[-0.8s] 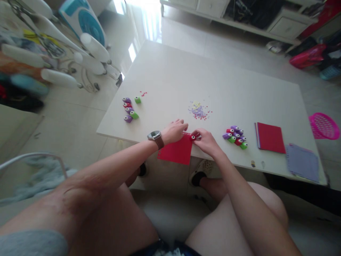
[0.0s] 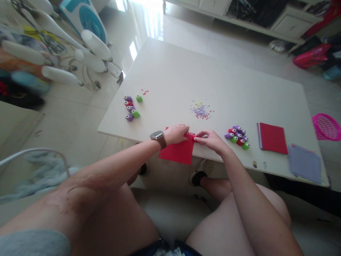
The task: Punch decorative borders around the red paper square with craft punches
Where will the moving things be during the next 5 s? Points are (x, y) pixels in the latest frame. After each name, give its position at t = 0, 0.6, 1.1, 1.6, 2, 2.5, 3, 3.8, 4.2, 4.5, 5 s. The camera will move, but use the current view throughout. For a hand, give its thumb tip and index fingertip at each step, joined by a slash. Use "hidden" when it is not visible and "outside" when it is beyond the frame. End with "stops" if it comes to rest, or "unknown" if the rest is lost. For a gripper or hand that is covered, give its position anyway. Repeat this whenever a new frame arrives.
red paper square with punched border: (177, 147) (178, 147) (178, 147) (178, 147) (177, 146) (177, 146) (171, 142) (169, 138) stops
red craft punch: (194, 137) (193, 136) (195, 136) (195, 137) (197, 135) (202, 132) (203, 133) (199, 135) stops
left hand: (186, 138)/(186, 135) (187, 138)/(186, 136) (197, 134)/(186, 136) (196, 136)/(186, 134) (189, 132)/(185, 135) (186, 137)/(184, 135) (181, 137)/(179, 131) (181, 130)/(183, 127) (186, 135)/(187, 135) stops
right hand: (193, 139)/(195, 139) (193, 137)/(195, 137) (193, 137)/(196, 137) (192, 137)/(195, 137) (196, 135)/(199, 134) (203, 136)/(200, 134) (204, 136)/(201, 135) (195, 136)/(191, 136) stops

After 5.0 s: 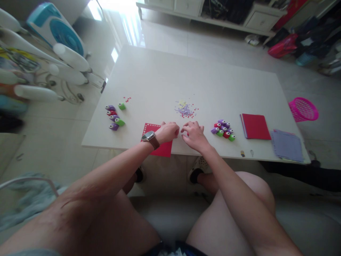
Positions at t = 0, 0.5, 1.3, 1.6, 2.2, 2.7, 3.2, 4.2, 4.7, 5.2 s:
red craft punch: (188, 134) (189, 134) (190, 133) (191, 133) (208, 129) (217, 123) stops
green craft punch: (120, 122) (120, 122) (120, 122) (120, 122) (120, 122) (120, 122) (138, 124) (177, 127) (187, 122) (185, 124)
tiny red paper cutout: (177, 136) (170, 122) (126, 99) hidden hidden hidden hidden hidden hidden hidden
left hand: (176, 135)/(176, 137) (171, 125)/(171, 125) (126, 94)/(122, 92) (162, 123)/(165, 123) (172, 144)/(172, 144) (169, 137)/(170, 135) (127, 127)/(127, 123) (172, 132)/(178, 128) (165, 133)/(166, 124) (163, 136)/(164, 127)
right hand: (183, 135)/(181, 134) (184, 134)/(182, 134) (189, 129)/(186, 129) (196, 129)/(192, 127) (209, 132)/(205, 134) (208, 132)/(212, 133) (188, 130)/(188, 129) (171, 130)/(173, 127) (181, 124)/(184, 121) (180, 127)/(181, 125)

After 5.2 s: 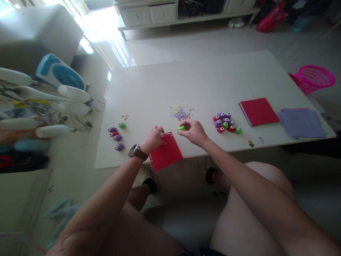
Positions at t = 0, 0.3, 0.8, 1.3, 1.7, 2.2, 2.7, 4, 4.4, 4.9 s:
green craft punch: (181, 128) (182, 127) (180, 131) (179, 131) (179, 131) (178, 133) (178, 137) stops
left hand: (165, 143)/(164, 134) (165, 143)/(166, 136) (168, 133)/(167, 136) (168, 133)/(167, 136) (168, 133)/(168, 136) (168, 133)/(168, 136) (170, 136)/(173, 136) (174, 142)/(172, 141) (174, 142)/(172, 141) (180, 138)/(172, 141)
right hand: (178, 132)/(179, 129) (178, 130)/(180, 126) (179, 133)/(180, 130) (178, 134)/(180, 130) (178, 134)/(179, 130) (177, 136)/(179, 132) (178, 140)/(178, 138) (179, 139)/(180, 140) (179, 138)/(180, 139) (178, 139)/(180, 134)

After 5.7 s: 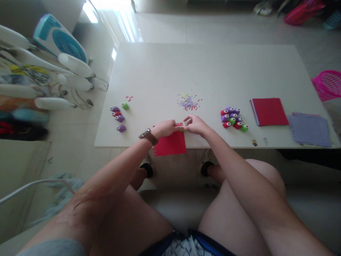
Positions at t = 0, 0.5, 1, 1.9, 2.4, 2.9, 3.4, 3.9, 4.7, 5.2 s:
green craft punch: (183, 129) (186, 126) (191, 125) (192, 122) (194, 123) (208, 124) (224, 124) stops
purple craft punch: (121, 128) (121, 128) (121, 128) (121, 128) (121, 128) (121, 128) (121, 128) (121, 128) (134, 125) (142, 123)
left hand: (183, 127)/(174, 130) (176, 132)/(175, 131) (176, 133)/(174, 130) (176, 134)/(175, 130) (176, 134)/(174, 130) (176, 134)/(174, 130) (172, 123)/(172, 123) (163, 119)/(164, 118) (135, 127)/(136, 124) (141, 126)/(146, 122)
right hand: (181, 129)/(183, 123) (188, 128)/(185, 126) (193, 127)/(188, 123) (190, 125)/(187, 120) (197, 125)/(192, 124) (214, 124)/(215, 124) (201, 123)/(203, 126) (196, 124)/(197, 125) (193, 125)/(192, 125) (190, 125)/(190, 124)

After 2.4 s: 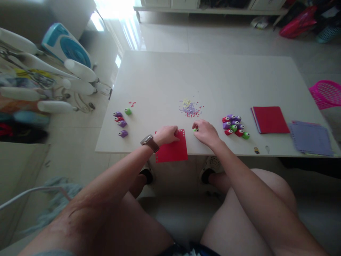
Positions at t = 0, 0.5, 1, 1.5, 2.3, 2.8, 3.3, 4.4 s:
green craft punch: (196, 129) (210, 130) (225, 131) stops
purple craft punch: (124, 134) (124, 134) (124, 134) (124, 134) (136, 131) (144, 129) (182, 132) (189, 130)
left hand: (178, 140)/(176, 136) (177, 140)/(176, 136) (173, 129)/(174, 129) (165, 124)/(166, 124) (136, 132)/(137, 129) (143, 131)/(148, 127) (182, 134)/(184, 124) (168, 139)/(169, 129)
right hand: (199, 131)/(193, 130) (216, 131)/(217, 130) (203, 130)/(204, 132) (198, 130)/(198, 131) (194, 131)/(193, 131) (192, 131)/(191, 130) (184, 138)/(175, 132) (191, 132)/(185, 130)

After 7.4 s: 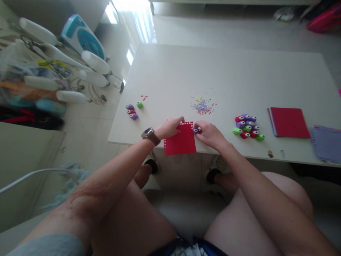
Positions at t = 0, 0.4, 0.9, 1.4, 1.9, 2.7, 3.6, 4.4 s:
purple craft punch: (197, 130) (197, 131) (197, 131) (197, 131) (195, 130) (195, 132) (195, 130) (205, 129)
left hand: (178, 131)/(184, 124) (178, 130)/(184, 124) (178, 130)/(184, 124) (179, 132)/(184, 131) (183, 132)/(184, 133) (191, 130)/(185, 131) (191, 128)/(185, 129) (186, 128)/(184, 130)
right hand: (198, 132)/(195, 131) (198, 133)/(195, 132) (199, 134)/(195, 132) (200, 134)/(195, 133) (197, 134)/(194, 132) (194, 131)/(196, 129) (193, 130)/(197, 129) (207, 131)/(205, 129)

